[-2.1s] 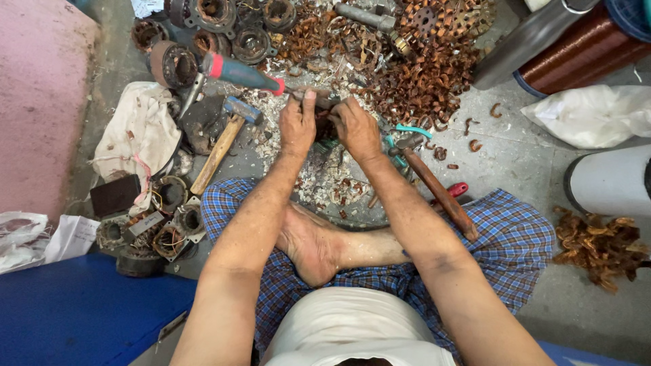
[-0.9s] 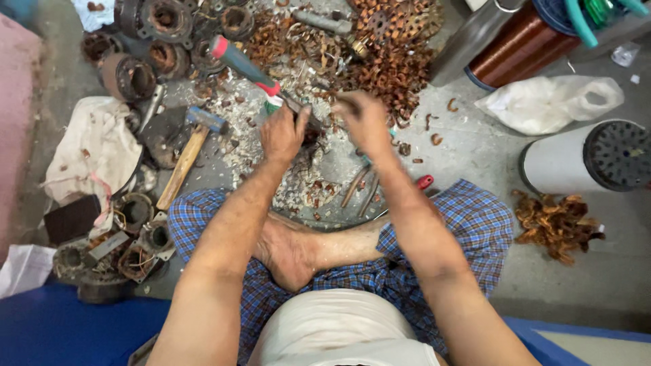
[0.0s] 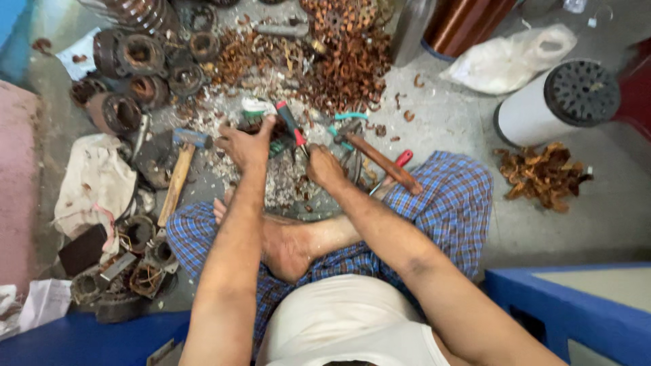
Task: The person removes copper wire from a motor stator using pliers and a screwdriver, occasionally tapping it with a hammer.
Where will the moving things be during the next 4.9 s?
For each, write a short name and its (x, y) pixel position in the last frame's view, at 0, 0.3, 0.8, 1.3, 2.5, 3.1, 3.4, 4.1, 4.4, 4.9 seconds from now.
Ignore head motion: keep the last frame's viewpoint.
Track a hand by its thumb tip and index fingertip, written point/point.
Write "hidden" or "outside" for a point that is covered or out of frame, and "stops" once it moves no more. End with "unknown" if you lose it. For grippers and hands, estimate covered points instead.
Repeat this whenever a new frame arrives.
round copper-wound motor stator: (260, 129) (259, 129) (257, 128) (216, 131) (201, 143) (199, 144) (203, 144) (202, 147) (217, 142) (227, 138)
flat screwdriver with grey and red handle: (298, 135) (303, 149) stops
teal-handled long-nose pliers: (339, 124) (339, 124) (337, 128) (329, 121) (228, 204) (234, 202) (215, 204) (233, 189) (225, 182) (336, 100)
left hand: (272, 118)/(220, 121) (273, 117)/(231, 132) (254, 114)/(243, 115) (170, 141)/(205, 107) (159, 146)/(178, 109) (168, 154)/(182, 113) (164, 155)/(187, 115) (174, 157)/(186, 115) (203, 151)/(203, 116) (183, 137)/(217, 112)
right hand: (312, 163)/(311, 151) (333, 152)/(333, 143) (338, 141)/(342, 133) (337, 128)/(352, 127) (265, 207)/(269, 213) (268, 200)/(275, 211) (259, 196)/(260, 216) (265, 197)/(282, 199) (265, 190)/(279, 181) (363, 115)/(372, 106)

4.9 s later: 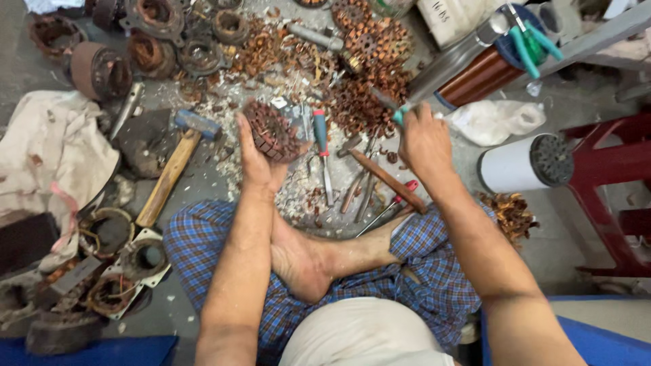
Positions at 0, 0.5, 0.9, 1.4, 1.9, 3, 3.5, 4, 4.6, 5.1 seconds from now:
teal-handled long-nose pliers: (396, 111) (402, 105) (327, 182) (316, 193) (334, 182) (413, 105) (361, 142) (330, 162) (321, 178) (318, 175)
left hand: (233, 122)/(254, 101) (248, 113)/(282, 100) (244, 126)/(255, 98) (264, 134)/(289, 100) (244, 125)/(252, 94) (242, 118)/(272, 104) (246, 115)/(272, 102) (266, 122)/(275, 106) (275, 131)/(257, 103) (279, 127)/(244, 99)
right hand: (402, 128)/(407, 121) (401, 123)/(407, 116) (330, 192)/(322, 198) (326, 187)/(329, 214) (327, 198)/(330, 191) (417, 123)/(421, 113) (365, 158)/(366, 146) (336, 180)/(338, 163) (317, 192)/(324, 199) (317, 187)/(328, 187)

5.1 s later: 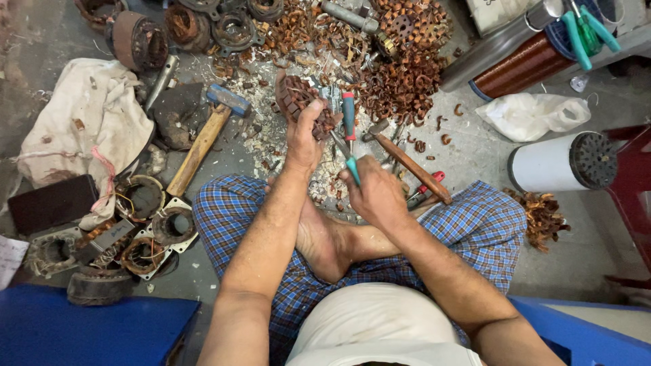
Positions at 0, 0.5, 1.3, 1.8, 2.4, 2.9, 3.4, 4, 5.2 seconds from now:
round copper-wound motor stator: (305, 106) (306, 105) (316, 106) (329, 111) (307, 114) (313, 110) (308, 110) (299, 106) (311, 115)
teal-handled long-nose pliers: (349, 160) (349, 160) (353, 165) (355, 175) (451, 82) (416, 116) (357, 150) (350, 156) (451, 84)
left hand: (316, 107)/(282, 75) (321, 111)/(281, 75) (318, 111)/(315, 80) (304, 102)/(328, 73) (265, 92)/(305, 79) (285, 95)/(309, 81) (297, 100)/(287, 71) (304, 109)/(277, 79) (271, 92)/(311, 91)
right hand: (347, 172)/(358, 173) (338, 173)/(354, 172) (369, 162)/(361, 183) (377, 175)/(362, 196) (455, 103)/(455, 92) (420, 135)/(419, 126) (369, 165)/(366, 153) (348, 173)/(359, 165) (453, 101)/(457, 92)

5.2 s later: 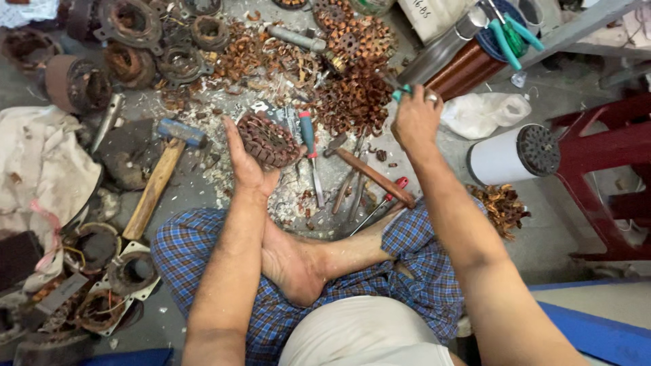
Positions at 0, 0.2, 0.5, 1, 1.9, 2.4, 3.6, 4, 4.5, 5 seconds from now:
round copper-wound motor stator: (267, 140) (266, 142) (257, 139) (256, 141) (252, 140) (252, 138) (254, 142) (267, 146) (269, 143) (260, 145)
teal-handled long-nose pliers: (400, 91) (397, 93) (336, 149) (311, 170) (308, 176) (304, 182) (305, 188) (306, 197) (370, 154) (388, 100)
left hand: (222, 123)/(264, 116) (228, 127)/(232, 111) (218, 124)/(250, 106) (233, 119)/(248, 105) (243, 130)/(211, 106) (253, 132)/(222, 105) (244, 141)/(242, 105) (237, 141)/(248, 97) (246, 128)/(249, 95) (218, 123)/(267, 107)
right hand: (404, 107)/(406, 98) (405, 107)/(405, 103) (342, 162)/(340, 151) (326, 186)/(323, 171) (316, 195)/(323, 181) (298, 199)/(308, 202) (309, 182)/(313, 203) (323, 189)/(325, 215) (377, 174)/(369, 188) (393, 98)/(401, 89)

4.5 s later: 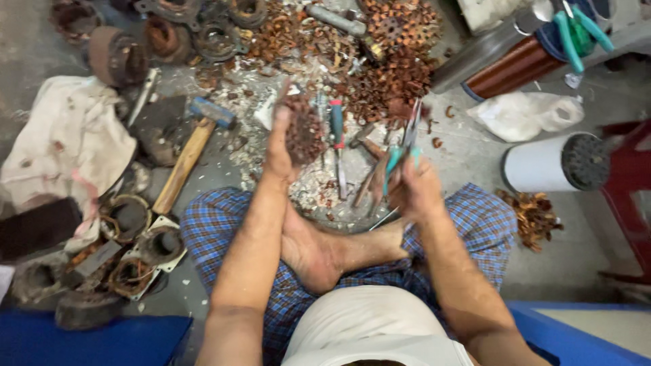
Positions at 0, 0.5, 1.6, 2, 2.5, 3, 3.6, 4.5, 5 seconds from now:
round copper-wound motor stator: (303, 129) (294, 130) (290, 122) (292, 122) (288, 121) (296, 126) (294, 118) (289, 118) (288, 119)
teal-handled long-nose pliers: (405, 148) (425, 94) (350, 154) (340, 171) (336, 164) (415, 116) (389, 122) (343, 169) (336, 164)
left hand: (283, 113)/(286, 79) (255, 105)/(303, 92) (278, 110)/(298, 101) (288, 113)/(300, 104) (298, 122)/(266, 89) (269, 112)/(292, 98) (266, 100)/(293, 95) (292, 120)/(274, 91) (302, 121)/(265, 86)
right hand: (411, 170)/(399, 184) (431, 93)/(440, 84) (363, 164)/(360, 153) (338, 184)/(341, 190) (328, 174)/(343, 181) (408, 134)/(411, 130) (390, 142)/(393, 126) (337, 184)/(346, 190) (332, 181)/(343, 177)

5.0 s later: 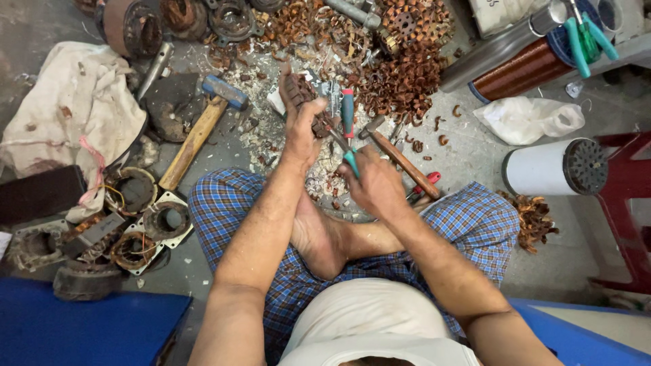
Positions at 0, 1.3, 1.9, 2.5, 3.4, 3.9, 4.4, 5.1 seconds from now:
round copper-wound motor stator: (304, 104) (323, 107) (323, 110) (307, 104) (308, 103) (306, 97) (313, 101) (316, 100)
teal-handled long-nose pliers: (348, 154) (351, 162) (456, 84) (371, 140) (352, 158) (349, 148) (417, 124) (401, 115)
left hand: (319, 107)/(283, 67) (317, 113)/(318, 59) (299, 86)/(338, 97) (272, 77)/(315, 74) (290, 84)/(315, 85) (324, 105)/(287, 65) (300, 90)/(311, 70) (285, 78)/(290, 59)
right hand: (342, 171)/(353, 168) (369, 153)/(359, 177) (454, 106)/(455, 98) (381, 156)/(379, 146) (345, 171)/(357, 174) (340, 161)/(359, 162) (408, 137)/(403, 143) (406, 134)/(406, 119)

